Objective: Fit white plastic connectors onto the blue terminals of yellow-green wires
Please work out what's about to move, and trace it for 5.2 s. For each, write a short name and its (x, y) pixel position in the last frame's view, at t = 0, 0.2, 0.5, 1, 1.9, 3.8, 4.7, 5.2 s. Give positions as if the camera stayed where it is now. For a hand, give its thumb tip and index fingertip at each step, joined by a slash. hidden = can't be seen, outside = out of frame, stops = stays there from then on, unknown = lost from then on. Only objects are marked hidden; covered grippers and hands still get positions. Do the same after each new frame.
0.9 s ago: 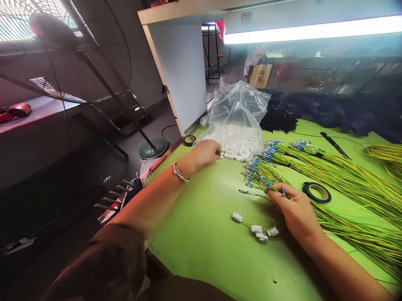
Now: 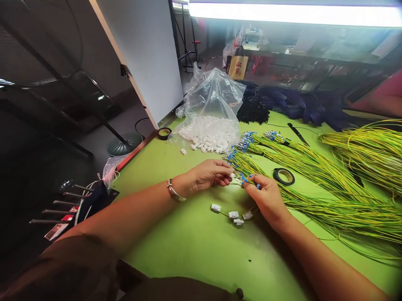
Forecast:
bunch of yellow-green wires with blue terminals: (251, 184) (250, 184) (248, 185) (251, 186) (243, 188) (251, 186) (252, 182) (253, 183)
white plastic connector: (232, 176) (232, 178) (232, 179) (236, 179) (234, 184) hidden hidden hidden
white plastic connector: (183, 151) (183, 151) (183, 151) (183, 151) (183, 151) hidden (231, 174) (231, 170)
left hand: (238, 174)/(233, 174) (238, 174)/(233, 177) (240, 175)/(231, 181) (242, 179)/(234, 183) (239, 187)/(233, 186) (198, 154)/(199, 154) (237, 168)/(232, 172) (235, 171)/(238, 166)
right hand: (245, 184)/(247, 190) (244, 185)/(246, 191) (243, 186)/(248, 193) (245, 185)/(245, 189) (243, 189)/(245, 193) (245, 184)/(242, 183) (239, 182)/(241, 186) (239, 182)/(242, 187)

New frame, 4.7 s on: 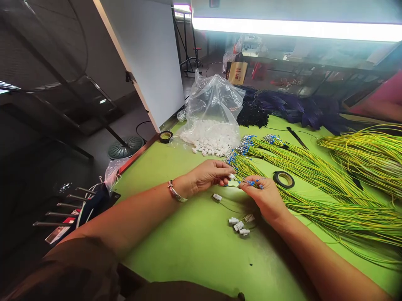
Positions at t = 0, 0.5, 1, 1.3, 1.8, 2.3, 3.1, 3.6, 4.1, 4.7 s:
white plastic connector: (232, 176) (231, 173) (235, 178) (233, 178) (238, 184) (237, 185) (226, 206) (227, 199) (226, 201) (232, 204)
left hand: (237, 171)/(232, 175) (236, 174)/(238, 170) (238, 175)/(236, 174) (238, 176)/(236, 174) (241, 181)/(238, 179) (240, 182)/(236, 182) (195, 153)/(198, 153) (227, 175)/(230, 173) (234, 180)/(233, 185) (239, 182)/(241, 178)
right hand: (239, 184)/(242, 189) (240, 185)/(243, 190) (242, 187)/(243, 190) (242, 189)/(242, 192) (242, 189)/(240, 191) (238, 189)/(241, 194) (242, 185)/(243, 186) (246, 183)/(248, 190) (242, 187)/(242, 189) (248, 185)/(249, 190)

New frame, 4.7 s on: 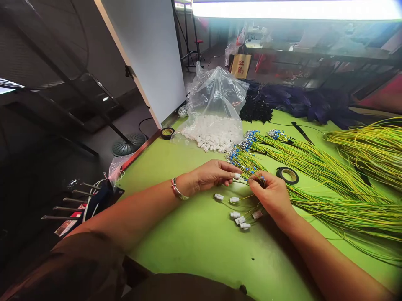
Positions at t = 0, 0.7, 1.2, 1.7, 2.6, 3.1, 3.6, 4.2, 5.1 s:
bunch of yellow-green wires with blue terminals: (257, 182) (255, 183) (249, 185) (253, 173) (251, 181) (252, 182) (253, 183) (252, 184) (254, 174)
left hand: (242, 178)/(243, 174) (244, 178)/(241, 177) (244, 180)/(240, 176) (221, 182)/(223, 186) (238, 174)/(238, 174) (239, 175)/(238, 173) (241, 178)/(241, 176) (243, 180)/(241, 177) (239, 223)/(242, 221)
right hand: (250, 180)/(252, 186) (250, 183)/(251, 188) (247, 186)/(246, 189) (250, 177)/(247, 174) (245, 183)/(239, 186) (242, 181)/(242, 185) (246, 187)/(250, 193) (241, 183)/(244, 190) (248, 174)/(247, 173)

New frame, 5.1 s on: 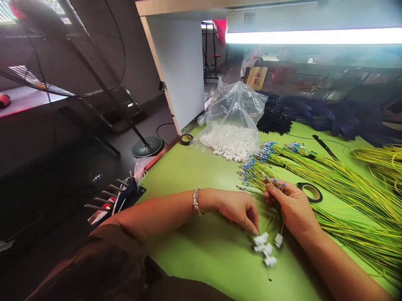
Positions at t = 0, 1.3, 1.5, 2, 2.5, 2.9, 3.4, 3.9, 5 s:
bunch of yellow-green wires with blue terminals: (273, 186) (279, 193) (278, 194) (274, 197) (272, 197) (276, 189) (268, 191) (267, 193) (271, 194)
left hand: (256, 236)/(259, 235) (261, 181)/(256, 183) (261, 181)/(255, 184) (263, 187)/(258, 189) (264, 189)/(258, 191) (249, 202)/(245, 204) (233, 154)/(231, 144) (243, 149)/(237, 146) (244, 177)/(245, 178)
right hand: (267, 185)/(264, 185) (268, 190)/(270, 193) (268, 191)/(269, 195) (268, 195)/(267, 195) (264, 196)/(266, 196) (270, 186)/(267, 188) (262, 188)/(261, 189) (262, 193)/(258, 193) (262, 190)/(263, 198)

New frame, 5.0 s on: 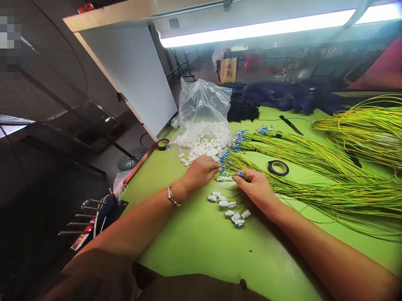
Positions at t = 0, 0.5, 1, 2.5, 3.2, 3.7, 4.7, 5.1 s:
left hand: (219, 168)/(221, 169) (227, 172)/(227, 168) (228, 174)/(229, 168) (233, 205)/(237, 204) (210, 171)/(212, 174) (216, 167)/(217, 171) (231, 176)/(230, 175) (231, 176)/(232, 175)
right hand: (233, 177)/(236, 183) (236, 176)/(237, 181) (238, 178)/(237, 180) (238, 174)/(239, 178) (232, 183)/(233, 182) (236, 180)/(238, 183) (241, 180)/(243, 182) (239, 182)/(243, 185)

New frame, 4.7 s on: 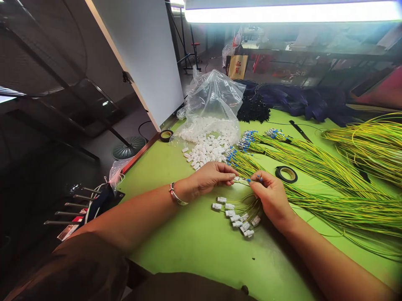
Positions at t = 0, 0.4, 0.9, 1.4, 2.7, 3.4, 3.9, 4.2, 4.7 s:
bunch of yellow-green wires with blue terminals: (256, 182) (253, 183) (253, 185) (249, 189) (248, 188) (248, 181) (253, 182) (254, 184) (255, 185)
white plastic connector: (236, 179) (239, 181) (241, 180) (240, 186) (240, 185) hidden hidden hidden hidden
left hand: (241, 178)/(239, 176) (242, 178)/(241, 177) (242, 178)/(239, 177) (244, 185)/(239, 184) (243, 183)/(239, 182) (217, 164)/(222, 167) (222, 165)/(229, 163) (239, 173)/(235, 176) (242, 174)/(234, 177)
right hand: (250, 184)/(252, 186) (247, 186)/(251, 189) (247, 186)/(249, 191) (246, 192)/(245, 194) (243, 189)/(245, 193) (243, 182)/(244, 183) (246, 182)/(246, 185) (247, 185)/(247, 186) (248, 185)/(247, 187)

